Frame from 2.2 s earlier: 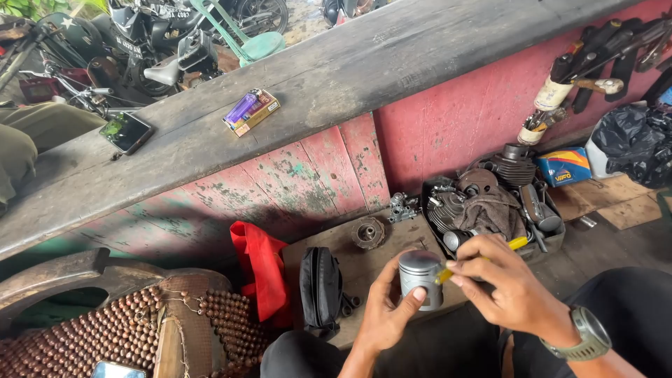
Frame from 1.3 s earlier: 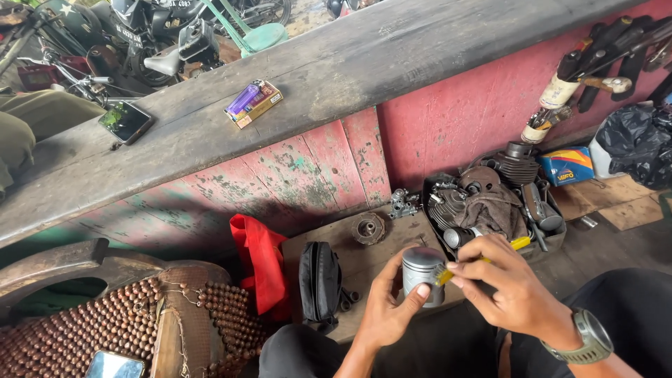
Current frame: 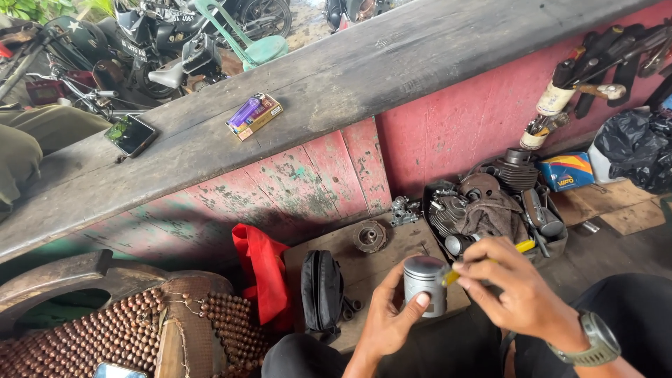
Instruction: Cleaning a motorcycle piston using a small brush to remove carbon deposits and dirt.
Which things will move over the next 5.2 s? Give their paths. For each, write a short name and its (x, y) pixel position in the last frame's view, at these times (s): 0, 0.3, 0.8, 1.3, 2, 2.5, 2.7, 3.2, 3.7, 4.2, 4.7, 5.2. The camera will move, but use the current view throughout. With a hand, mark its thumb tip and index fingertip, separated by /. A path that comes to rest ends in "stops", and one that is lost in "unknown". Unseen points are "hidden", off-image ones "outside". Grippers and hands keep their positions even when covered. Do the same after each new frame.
left hand: (427, 295)/(424, 259) (426, 295)/(421, 256) (426, 294)/(417, 255) (422, 293)/(419, 257) (422, 295)/(420, 259) (422, 297)/(414, 257) (418, 296)/(411, 257) (422, 297)/(416, 257) stops

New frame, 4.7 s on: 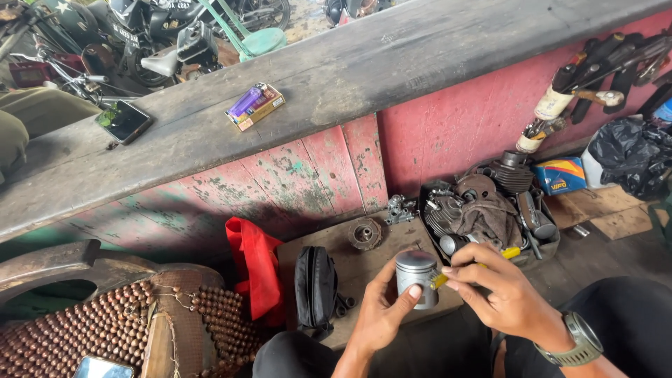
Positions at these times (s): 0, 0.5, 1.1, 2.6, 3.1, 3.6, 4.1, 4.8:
small yellow brush: (476, 267) (480, 256) (483, 257) (482, 265) (469, 284) (490, 257) (471, 281) (474, 275)
left hand: (419, 287)/(415, 251) (422, 293)/(415, 252) (420, 291)/(416, 254) (402, 284)/(414, 250) (408, 284)/(414, 249) (406, 289)/(408, 247) (407, 285)/(411, 247) (403, 283)/(408, 246)
right hand: (452, 283)/(450, 279) (461, 271)/(462, 267) (461, 272)/(461, 268) (450, 282)/(457, 285) (441, 305)/(433, 299) (459, 270)/(458, 268) (440, 300)/(436, 294) (439, 295)/(443, 293)

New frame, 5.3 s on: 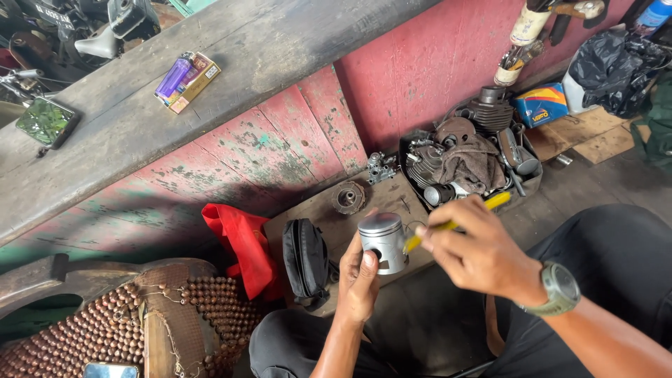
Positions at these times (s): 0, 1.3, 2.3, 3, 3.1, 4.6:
small yellow brush: (456, 220) (458, 216) (449, 222) (438, 237) (440, 236) (451, 222)
right hand: (420, 243)/(430, 244) (428, 235)/(428, 231) (418, 242)/(419, 238) (413, 255)/(411, 250) (413, 258)/(411, 252) (421, 237)/(419, 232)

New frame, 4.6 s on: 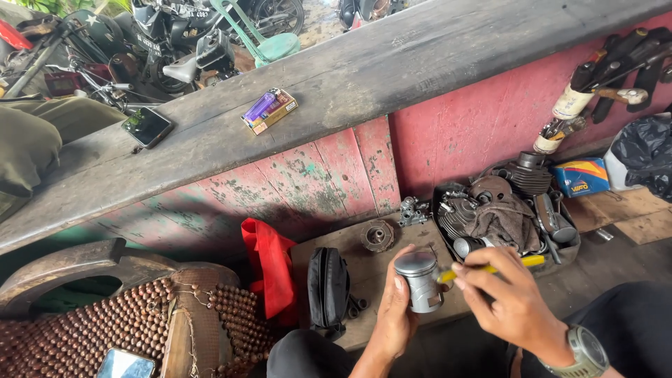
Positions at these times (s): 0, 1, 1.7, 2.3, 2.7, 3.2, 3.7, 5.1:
small yellow brush: (490, 269) (494, 266) (486, 271) (484, 272) (489, 271) (477, 285) (488, 271) (482, 280)
right hand: (458, 279)/(457, 273) (464, 275)/(461, 268) (455, 283)/(456, 276) (454, 284)/(455, 279) (458, 280)/(457, 274) (446, 299)/(445, 295) (456, 281)/(453, 274) (453, 293)/(453, 286)

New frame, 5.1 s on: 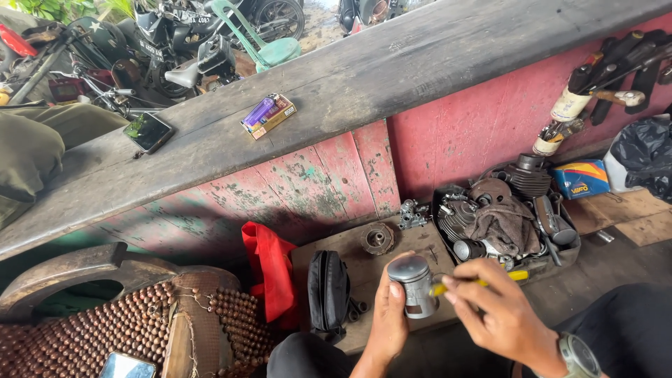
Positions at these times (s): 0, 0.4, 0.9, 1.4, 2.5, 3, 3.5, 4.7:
silver metal piston: (414, 286) (415, 286) (413, 286) (415, 286) (418, 278) (419, 278) (416, 275) (425, 275)
small yellow brush: (479, 282) (474, 288) (482, 277) (478, 285) (474, 286) (490, 269) (482, 281) (485, 274)
left hand: (395, 286)/(414, 256) (398, 284)/(417, 258) (394, 285)/(415, 257) (396, 284)/(417, 256) (400, 282)/(409, 276) (409, 283)/(417, 253) (409, 285)/(416, 253) (413, 286)/(414, 272)
right hand: (450, 296)/(450, 289) (447, 304)/(444, 293) (454, 289)/(450, 277) (449, 299)/(448, 290) (448, 300)/(443, 293) (458, 277)/(454, 268) (452, 292)/(451, 284) (459, 286)/(459, 281)

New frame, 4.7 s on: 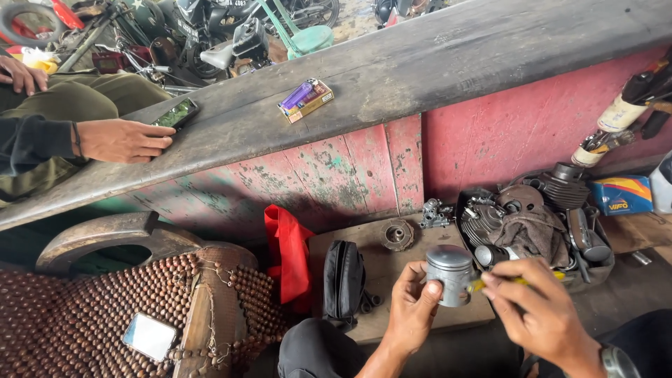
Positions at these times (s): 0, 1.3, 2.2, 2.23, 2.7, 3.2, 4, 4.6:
small yellow brush: (516, 280) (524, 282) (526, 281) (527, 280) (518, 291) (522, 286) (533, 279) (517, 289)
left hand: (437, 285)/(438, 271) (435, 289)/(436, 278) (431, 288)/(432, 277) (433, 288)/(433, 276) (445, 293)/(435, 263) (444, 292)/(445, 256) (439, 293)/(443, 259) (443, 293)/(448, 261)
right hand: (486, 290)/(487, 285) (495, 291)/(495, 283) (494, 288)/(490, 278) (493, 289)/(490, 279) (485, 303)/(485, 292) (490, 294)/(491, 290) (501, 284)/(497, 273) (483, 302)/(487, 296)

